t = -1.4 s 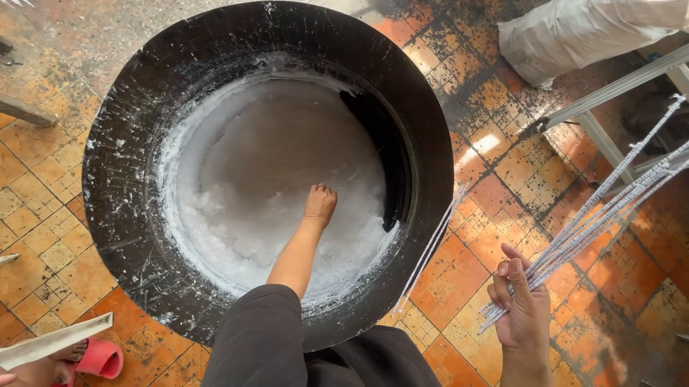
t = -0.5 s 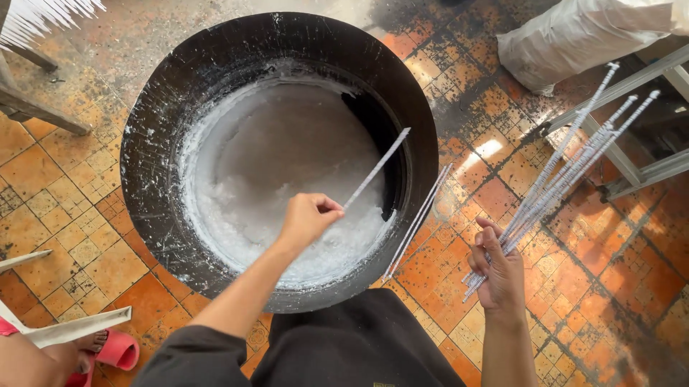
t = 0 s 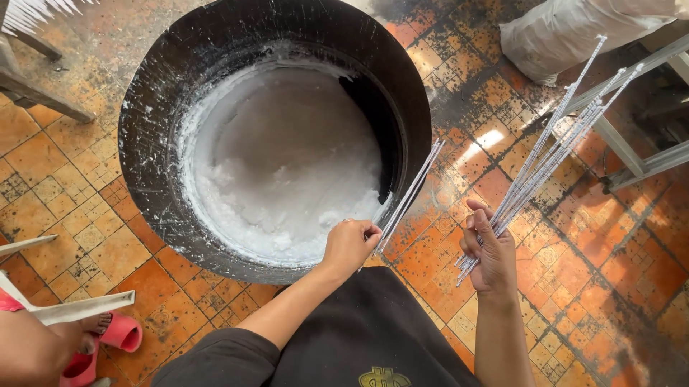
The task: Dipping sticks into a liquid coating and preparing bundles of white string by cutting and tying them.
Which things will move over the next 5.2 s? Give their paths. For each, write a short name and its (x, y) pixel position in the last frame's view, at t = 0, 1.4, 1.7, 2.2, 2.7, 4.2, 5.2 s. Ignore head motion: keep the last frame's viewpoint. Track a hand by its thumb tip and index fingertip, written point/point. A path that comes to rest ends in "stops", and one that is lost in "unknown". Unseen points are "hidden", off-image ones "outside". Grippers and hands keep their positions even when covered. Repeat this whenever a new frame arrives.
bundle of white string sticks: (544, 167) (397, 143) (436, 137) (458, 143) (358, 80) (501, 138) (535, 191)
white string stick: hidden (297, 99) (323, 130) (351, 159) hidden (333, 134) (332, 142)
left hand: (378, 239)/(378, 239) (304, 172)/(306, 174) (314, 170)/(320, 166) (330, 188)/(340, 186) (335, 138)/(329, 138) (303, 157)/(305, 160) (294, 173)/(301, 176)
right hand: (478, 212)/(470, 202) (365, 164)/(354, 161) (396, 176)/(378, 175) (420, 182)/(402, 179) (326, 150)/(335, 143) (445, 168)/(440, 160) (472, 218)/(462, 211)

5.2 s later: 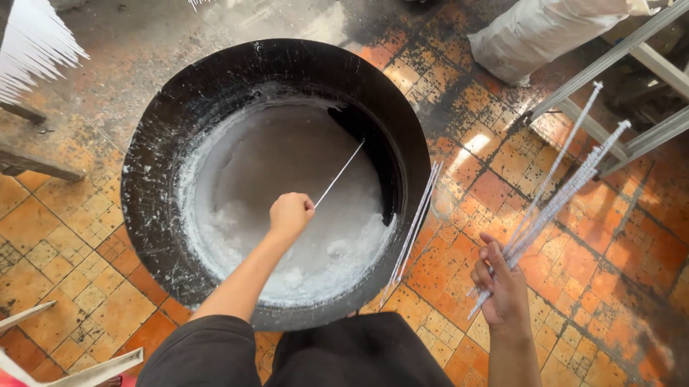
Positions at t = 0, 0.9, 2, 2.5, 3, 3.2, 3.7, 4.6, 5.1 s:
bundle of white string sticks: (551, 210) (541, 234) (594, 342) (553, 290) (443, 223) (435, 215) (487, 224) (514, 203) (347, 131)
white string stick: (337, 177) (423, 235) hidden hidden hidden hidden hidden hidden hidden
left hand: (303, 213)/(310, 215) (395, 276)/(394, 274) (326, 325)/(330, 320) (302, 289)/(301, 291) (365, 278)/(361, 276) (356, 286)/(352, 277) (319, 232)/(318, 230) (317, 201)/(323, 198) (334, 209)/(329, 210)
right hand: (494, 243)/(481, 235) (486, 268)/(475, 256) (539, 331)/(530, 323) (522, 302)/(508, 291) (396, 254)/(390, 243) (387, 249)/(382, 237) (444, 253)/(431, 236) (459, 249)/(445, 243) (329, 214)/(333, 213)

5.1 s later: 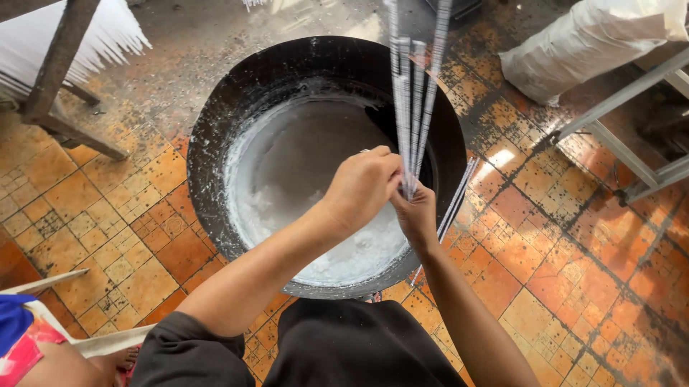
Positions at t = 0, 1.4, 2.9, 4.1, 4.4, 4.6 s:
bundle of white string sticks: (411, 113) (602, 247) (347, 150) (392, 169) (459, 184) (496, 200)
white string stick: hidden hidden hidden (377, 149) (350, 166) (367, 172)
left hand: (397, 177)/(394, 177) (340, 199)/(348, 197) (190, 225)/(189, 227) (347, 237)/(347, 230) (337, 217)/(337, 213) (346, 207)/(349, 205)
right hand: (385, 187)/(388, 187) (552, 252)/(540, 248) (337, 196)/(323, 199) (369, 202)/(357, 197) (437, 203)/(420, 196) (473, 215)/(453, 213)

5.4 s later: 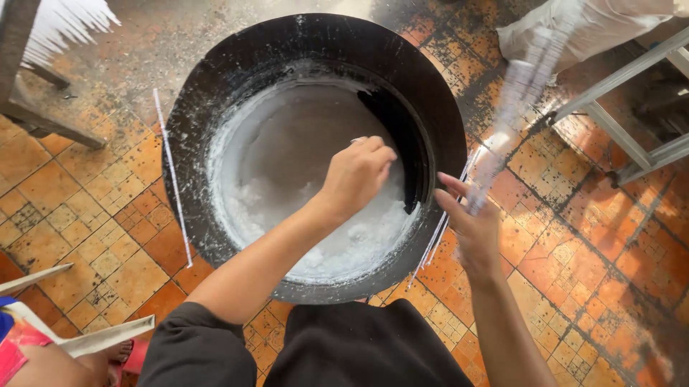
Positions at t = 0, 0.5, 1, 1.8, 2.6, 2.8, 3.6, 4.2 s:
bundle of white string sticks: (511, 118) (561, 151) (571, 158) (557, 165) (568, 188) (536, 182) (480, 193) (447, 186)
white string stick: (397, 176) (440, 188) (430, 193) (355, 157) (374, 163) (333, 183) (176, 173) (174, 183)
left hand: (386, 162)/(387, 161) (380, 205)/(368, 203) (353, 199)/(354, 192) (329, 181)/(330, 181) (360, 198)/(354, 197) (317, 214)/(313, 209) (168, 224)/(171, 222) (294, 297)/(279, 312)
right hand: (436, 198)/(443, 185) (476, 181)/(476, 195) (497, 185)/(487, 189) (498, 198)/(489, 193) (500, 228)/(490, 219) (478, 224)/(469, 215) (437, 226)/(429, 218) (409, 234)/(399, 226)

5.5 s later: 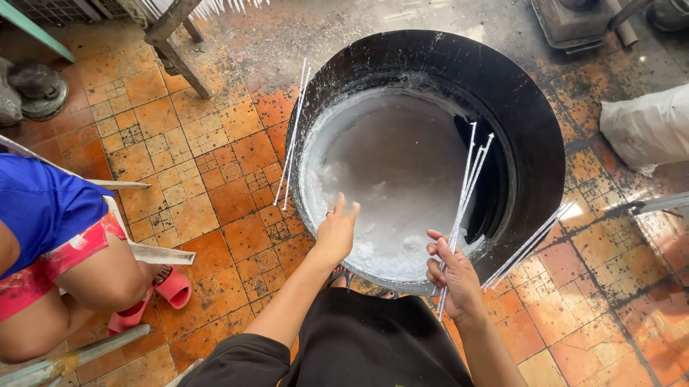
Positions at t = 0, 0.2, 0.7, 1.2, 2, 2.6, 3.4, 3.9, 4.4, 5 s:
bundle of white string sticks: (463, 210) (474, 207) (464, 194) (495, 201) (523, 215) (502, 152) (573, 187) (623, 233) (627, 227) (507, 178)
white string stick: hidden hidden hidden (421, 156) (415, 176) (432, 180) (466, 187) (444, 176) (428, 167) (294, 139)
left hand: (334, 236)/(355, 209) (361, 220)/(352, 228) (415, 249)/(415, 250) (391, 216)/(392, 215) (391, 189)/(397, 189) (461, 184)/(466, 176) (401, 186)/(399, 185) (373, 169)/(377, 169) (390, 184)/(399, 188) (286, 168)/(280, 171)
right hand: (440, 239)/(427, 232) (461, 235)/(443, 229) (434, 222)/(427, 213) (457, 224)/(451, 213) (484, 240)/(470, 232) (453, 181)/(456, 183) (523, 188)/(520, 183) (548, 246)/(543, 236) (549, 242)/(541, 233) (453, 220)/(448, 210)

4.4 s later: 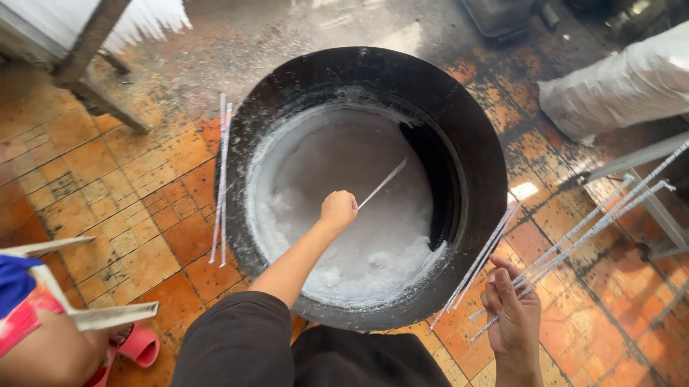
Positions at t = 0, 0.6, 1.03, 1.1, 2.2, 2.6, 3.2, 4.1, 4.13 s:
bundle of white string sticks: (571, 247) (445, 217) (427, 213) (417, 215) (379, 216) (427, 220) (490, 251) (427, 207) (417, 209)
white string stick: (380, 186) (227, 188) (222, 177) (220, 177) (218, 189) stops
white string stick: hidden hidden hidden hidden (360, 219) (358, 192) hidden hidden hidden
left hand: (344, 210)/(354, 213) (221, 224)/(214, 229) (222, 230)/(217, 238) (221, 233)/(217, 241) (355, 284)/(351, 286) (354, 252)/(354, 251) (340, 201)/(345, 203) (364, 259)/(361, 260) (366, 256)/(363, 256)
right hand: (500, 271)/(492, 258) (399, 267)/(394, 252) (396, 261)/(381, 254) (400, 256)/(379, 251) (358, 261)/(348, 249) (399, 255)/(387, 243) (461, 288)/(435, 284) (399, 262)/(400, 249) (391, 263)/(395, 249)

